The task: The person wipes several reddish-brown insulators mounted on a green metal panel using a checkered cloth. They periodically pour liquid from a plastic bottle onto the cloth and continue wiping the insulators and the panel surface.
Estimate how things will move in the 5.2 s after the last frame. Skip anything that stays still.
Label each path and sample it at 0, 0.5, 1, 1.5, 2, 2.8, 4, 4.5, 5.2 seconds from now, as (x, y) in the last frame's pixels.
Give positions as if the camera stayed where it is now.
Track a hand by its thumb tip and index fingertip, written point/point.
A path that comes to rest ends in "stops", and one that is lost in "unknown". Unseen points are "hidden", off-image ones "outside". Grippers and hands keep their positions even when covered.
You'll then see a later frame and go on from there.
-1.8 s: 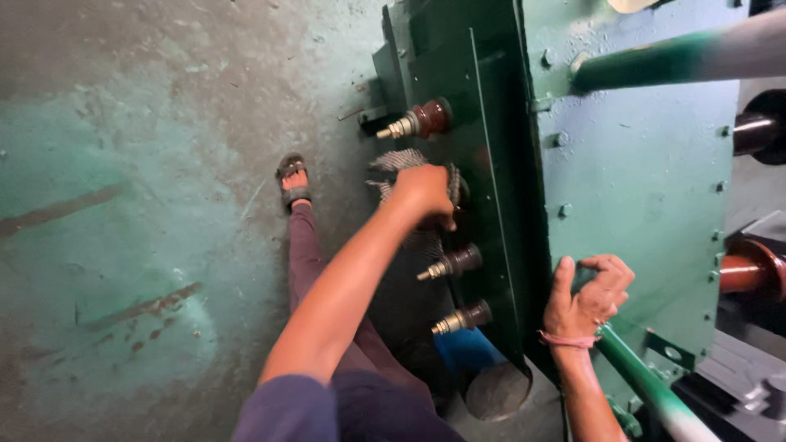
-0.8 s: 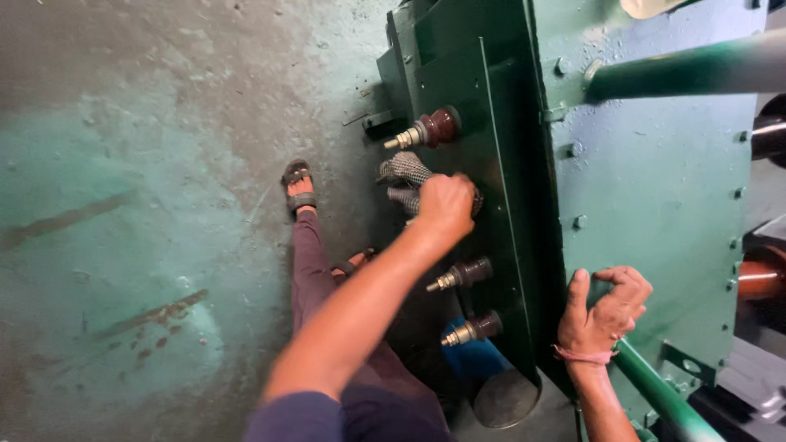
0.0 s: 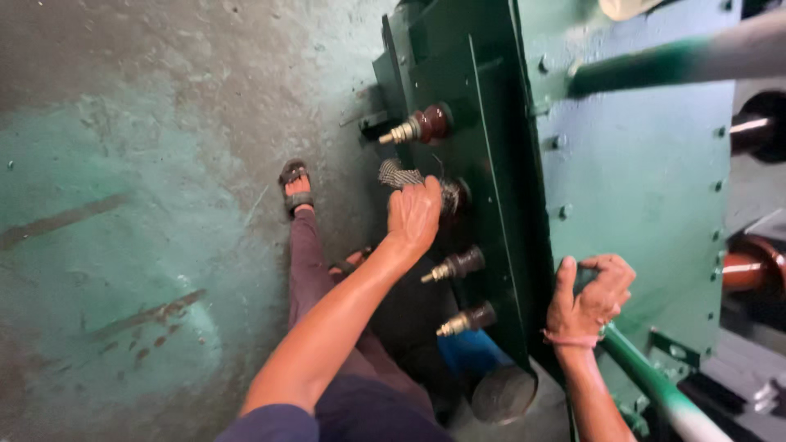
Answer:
black-and-white checkered cloth: (415, 184) (410, 181) (412, 178) (431, 210) (429, 214) (402, 180) (413, 255) (429, 281) (441, 262)
left hand: (438, 208)/(433, 188) (447, 203)/(443, 193) (459, 212)/(457, 200) (463, 225)/(456, 216) (462, 224)/(465, 221) (449, 205)/(443, 190) (432, 303)/(456, 288) (432, 220)/(434, 189) (458, 182)/(452, 176)
right hand: (565, 261)/(587, 265) (563, 261)/(587, 266) (564, 261)/(586, 265) (564, 261)/(586, 266) (565, 259)/(588, 265) (562, 259)/(585, 263) (451, 333)/(483, 280) (461, 245)/(464, 255) (577, 288)/(608, 295)

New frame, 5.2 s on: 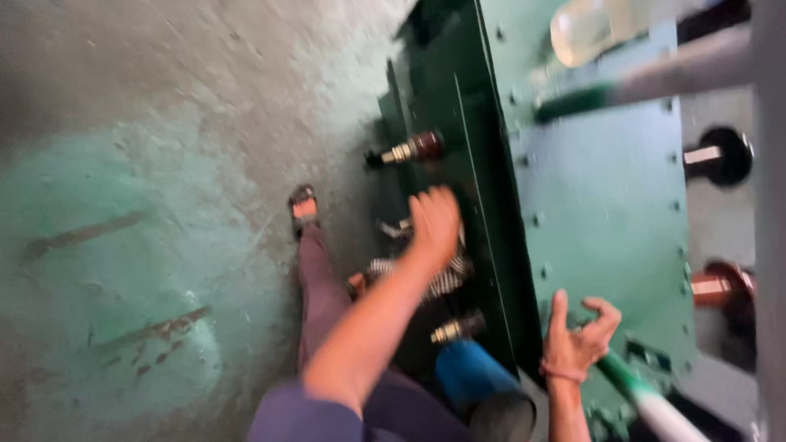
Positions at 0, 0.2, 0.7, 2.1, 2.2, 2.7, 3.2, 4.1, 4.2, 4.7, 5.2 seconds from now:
black-and-white checkered cloth: (436, 273) (433, 259) (410, 194) (459, 339) (459, 338) (456, 315) (428, 306) (426, 298) (446, 298) (447, 296) (449, 290)
left hand: (451, 201)/(446, 196) (450, 213)/(448, 201) (450, 222)/(445, 214) (468, 276)/(469, 241) (463, 260)/(461, 233) (457, 245)/(457, 231) (453, 235)/(442, 218) (451, 233)/(448, 223) (460, 257)/(459, 249) (473, 281)/(472, 275) (466, 266)/(464, 262)
right hand: (555, 293)/(583, 299) (551, 287)/(572, 291) (554, 287)/(576, 294) (472, 324)/(481, 325) (469, 335)/(482, 334) (526, 346)/(554, 345) (521, 333)/(550, 333) (523, 330)/(550, 327) (524, 332)/(551, 329) (527, 334)/(552, 334) (530, 333)/(555, 334)

